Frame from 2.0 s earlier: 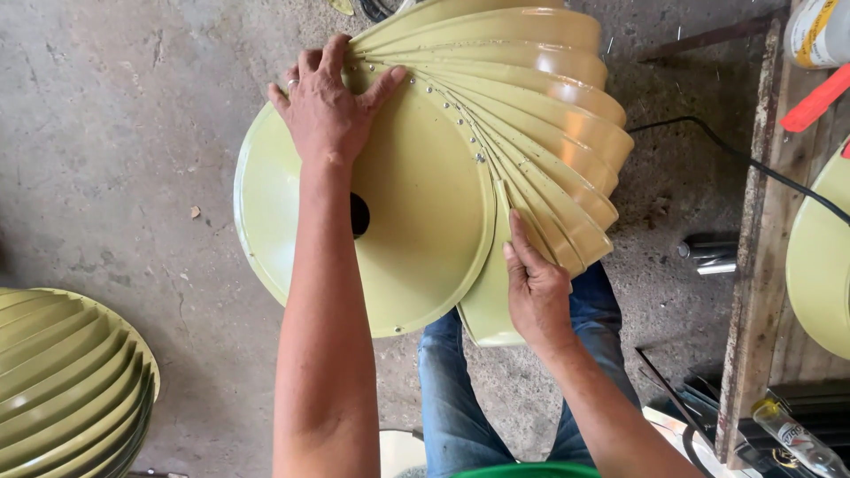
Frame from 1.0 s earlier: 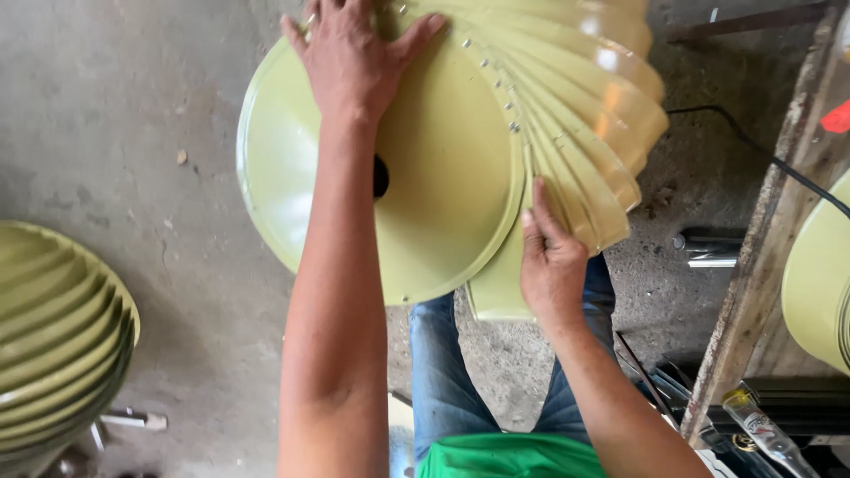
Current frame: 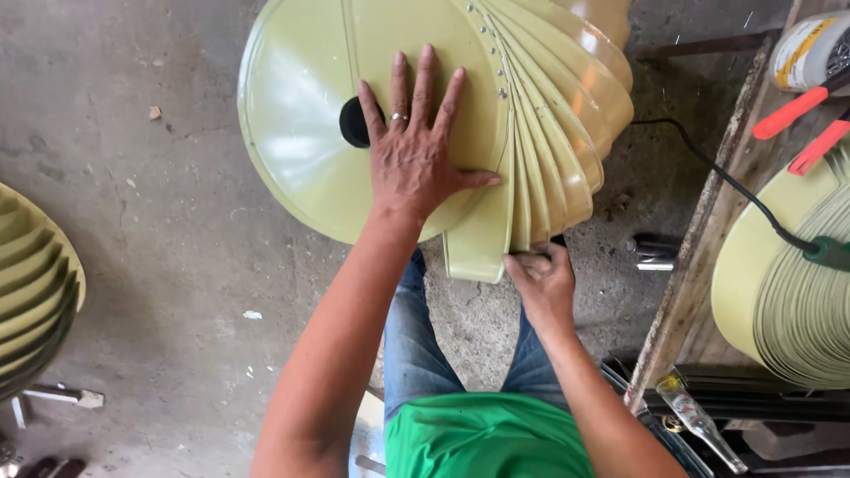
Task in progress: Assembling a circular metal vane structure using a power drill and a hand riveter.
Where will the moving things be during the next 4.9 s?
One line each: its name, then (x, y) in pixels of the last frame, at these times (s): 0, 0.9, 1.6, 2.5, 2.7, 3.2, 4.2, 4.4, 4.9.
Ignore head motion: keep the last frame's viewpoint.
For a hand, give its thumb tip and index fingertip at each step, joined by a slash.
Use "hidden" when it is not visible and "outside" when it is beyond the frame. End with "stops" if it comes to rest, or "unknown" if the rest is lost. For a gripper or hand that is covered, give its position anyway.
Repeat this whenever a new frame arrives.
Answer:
green corded power drill: (831, 254) (831, 254) (831, 254) (831, 254) outside (847, 220) (646, 160) (638, 156) (628, 152)
left hand: (497, 190)/(459, 67) (494, 206)/(461, 81) (501, 207)/(467, 83) (480, 166)/(450, 55) (475, 169)/(435, 58) (473, 179)/(425, 63) (501, 188)/(447, 63) stops
right hand: (510, 259)/(533, 244) (509, 257)/(519, 238) (564, 235)/(574, 229) (802, 239)/(800, 253) (809, 222)/(786, 248) (808, 248)/(802, 247) (661, 213)/(686, 135) (650, 207)/(672, 126) (645, 203)/(661, 124)

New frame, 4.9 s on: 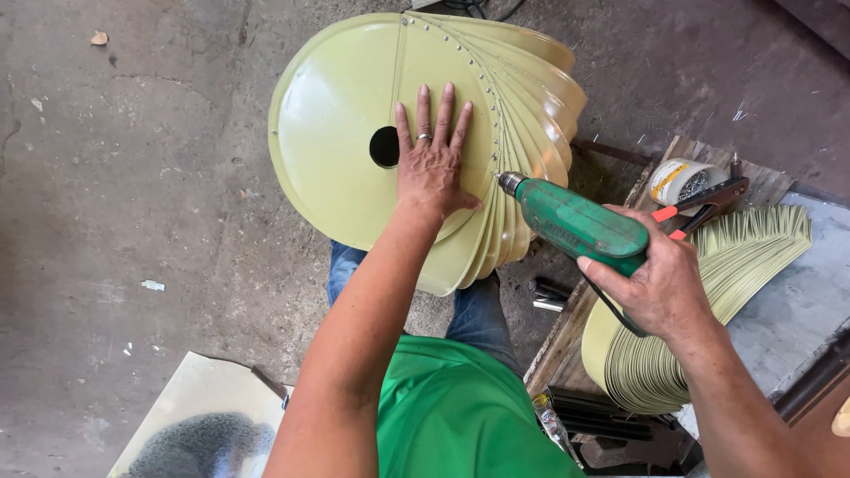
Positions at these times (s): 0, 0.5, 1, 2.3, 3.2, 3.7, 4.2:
green corded power drill: (579, 223) (579, 227) (575, 250) (593, 249) (670, 357) (651, 341) (651, 341)
left hand: (476, 215)/(467, 101) (477, 214)/(466, 99) (477, 216)/(466, 101) (474, 219)/(466, 104) (471, 220)/(464, 113) (491, 214)/(477, 120) (488, 216)/(471, 119)
right hand: (584, 264)/(607, 211) (583, 270)/(610, 217) (575, 290)/(601, 241) (585, 282)/(614, 246) (701, 375)/(686, 351) (571, 278)/(573, 270) (474, 246)/(496, 223)

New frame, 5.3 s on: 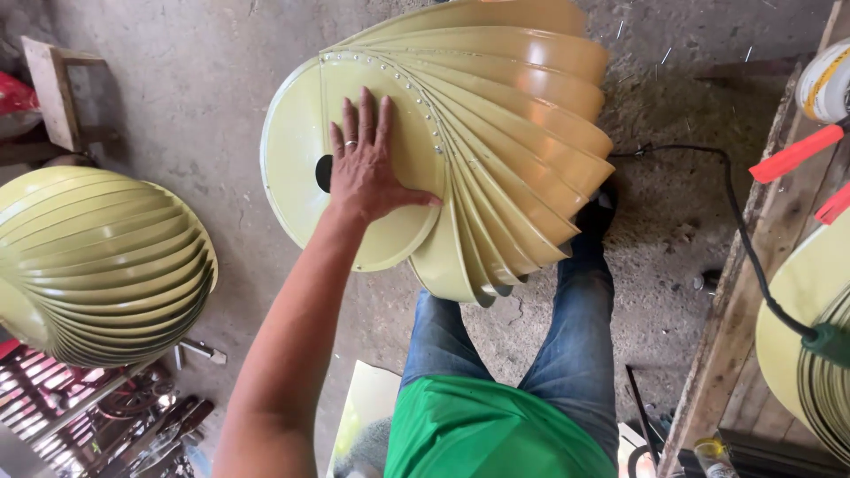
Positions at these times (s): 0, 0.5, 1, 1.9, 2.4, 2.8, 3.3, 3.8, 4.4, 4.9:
green corded power drill: (831, 344) (820, 312) (803, 269) (539, 209) (502, 202) (490, 186) (484, 190) (483, 191) (490, 190) (485, 195)
left hand: (436, 211)/(379, 95) (437, 215)/(379, 97) (446, 220)/(391, 108) (444, 215)/(388, 103) (444, 206)/(389, 99) stops

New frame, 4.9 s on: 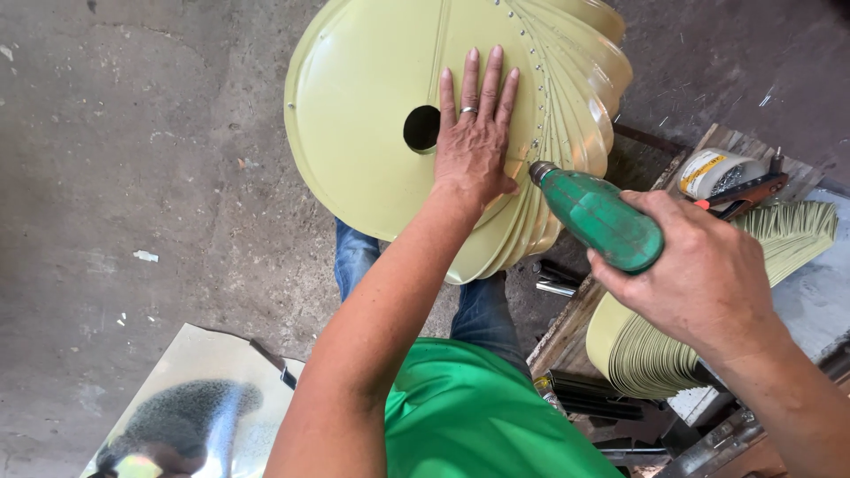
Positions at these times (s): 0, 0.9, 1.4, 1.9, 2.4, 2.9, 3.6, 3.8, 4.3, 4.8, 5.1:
green corded power drill: (599, 215) (593, 212) (739, 319) (701, 345) (668, 327) (693, 318) stops
hand riveter with orange grips: (744, 194) (744, 194) (744, 194) (744, 194) (744, 194) (725, 220) (571, 235) (546, 228) (519, 224) (524, 225) (516, 217)
left hand: (514, 191)/(511, 66) (513, 196)/(515, 67) (514, 210)/(522, 77) (490, 195)/(494, 62) (477, 181)/(479, 62) (467, 207)/(462, 98) (473, 199)/(470, 91) (469, 193)/(465, 90) (482, 163)/(466, 93) (513, 164)/(468, 75) (513, 166)/(469, 77)
right hand: (596, 255)/(630, 199) (590, 255)/(622, 194) (721, 361)/(754, 322) (720, 367)/(696, 336) (681, 347)/(656, 341) (696, 195)/(716, 213) (531, 214)/(565, 168) (523, 204)/(564, 155) (516, 201)/(530, 157) (520, 214)/(549, 158) (499, 206)/(519, 200)

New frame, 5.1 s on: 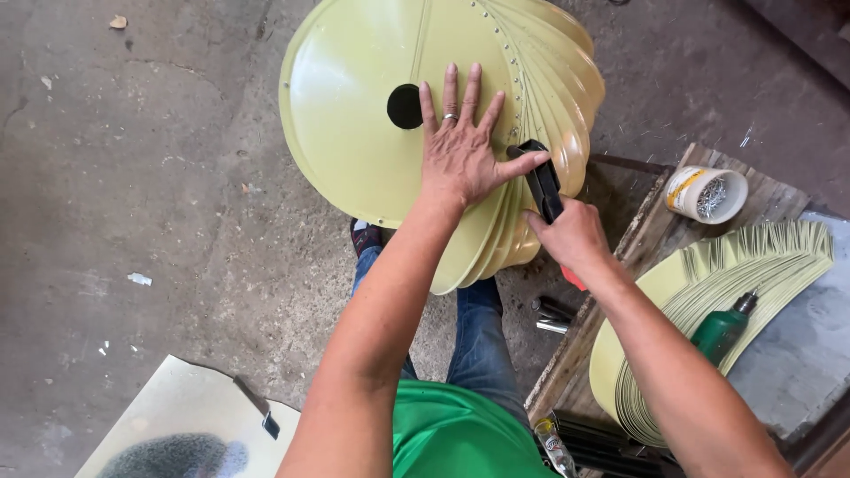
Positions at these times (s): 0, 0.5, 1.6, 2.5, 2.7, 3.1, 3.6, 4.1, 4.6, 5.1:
hand riveter with orange grips: (554, 210) (555, 214) (639, 220) (696, 296) (700, 298) (719, 299) (670, 316) (472, 399) outside outside
small bunch of blind rivets: hidden hidden hidden hidden hidden (690, 221) (703, 229) (564, 290) (117, 169) outside
left hand: (546, 164)/(498, 89) (550, 164)/(501, 88) (543, 155)/(504, 110) (643, 299)/(604, 298) (651, 303)/(609, 302) (662, 304)/(626, 303) (610, 322)/(581, 307) (469, 369)/(428, 360) (95, 307)/(74, 329) outside
right hand: (527, 213)/(544, 209) (522, 226)/(548, 217) (581, 225)/(575, 242) (700, 223)/(706, 218) (678, 215)/(680, 212) (685, 219)/(693, 215) (707, 227)/(715, 228) (595, 295)/(593, 289) (133, 169)/(125, 186) outside

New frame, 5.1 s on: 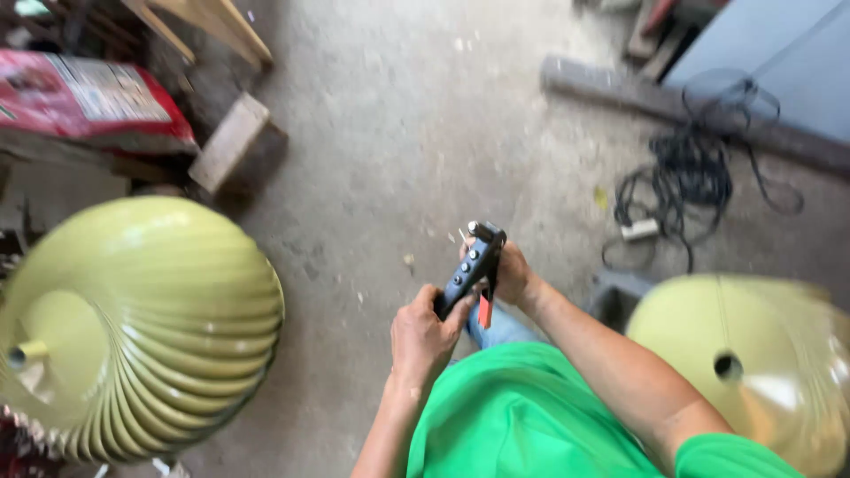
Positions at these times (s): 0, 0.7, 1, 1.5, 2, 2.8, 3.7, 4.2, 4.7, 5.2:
hand riveter with orange grips: (471, 272) outside outside outside outside outside outside outside outside outside
small bunch of blind rivets: (465, 239) outside outside outside hidden hidden hidden hidden hidden hidden
left hand: (469, 299)/(444, 307) outside outside outside outside outside outside outside outside outside
right hand: (487, 236)/(470, 245) outside/(537, 3) outside outside outside outside outside unknown

